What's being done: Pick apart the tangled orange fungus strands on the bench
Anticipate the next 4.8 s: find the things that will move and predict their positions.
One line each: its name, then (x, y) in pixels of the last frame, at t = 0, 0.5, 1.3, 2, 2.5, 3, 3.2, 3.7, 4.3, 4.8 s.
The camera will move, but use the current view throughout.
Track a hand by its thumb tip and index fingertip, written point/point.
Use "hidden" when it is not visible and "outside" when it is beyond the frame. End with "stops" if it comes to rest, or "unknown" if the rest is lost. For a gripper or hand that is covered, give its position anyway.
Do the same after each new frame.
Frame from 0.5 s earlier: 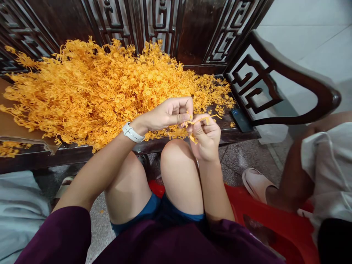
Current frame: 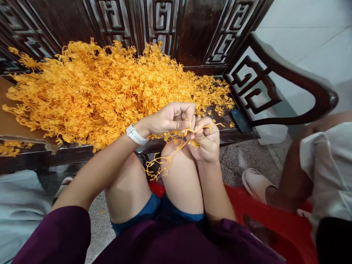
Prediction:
branched orange strand: (179, 147) (180, 162) (185, 146) (180, 139) (170, 133) (165, 131) stops
left hand: (194, 127)/(184, 122) (166, 102)/(178, 109) (203, 129)/(201, 121) (200, 108)/(180, 119) (200, 108)/(178, 122) (204, 115)/(175, 121) (206, 113)/(172, 120) (209, 119)/(178, 124) (205, 120)/(176, 124) (205, 120)/(176, 124)
right hand: (197, 129)/(199, 132) (193, 161)/(190, 159) (204, 112)/(196, 110) (185, 116)/(188, 117) (188, 121)/(187, 122) (190, 121)/(192, 124) (191, 120)/(195, 126) (193, 122)/(198, 128) (194, 123)/(199, 129) (194, 123)/(201, 131)

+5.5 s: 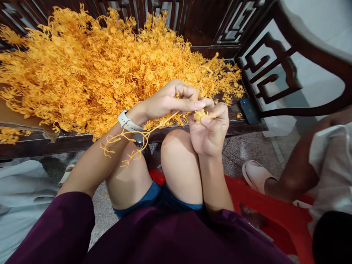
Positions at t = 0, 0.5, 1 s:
left hand: (220, 105)/(180, 110) (219, 105)/(186, 116) (217, 105)/(182, 112)

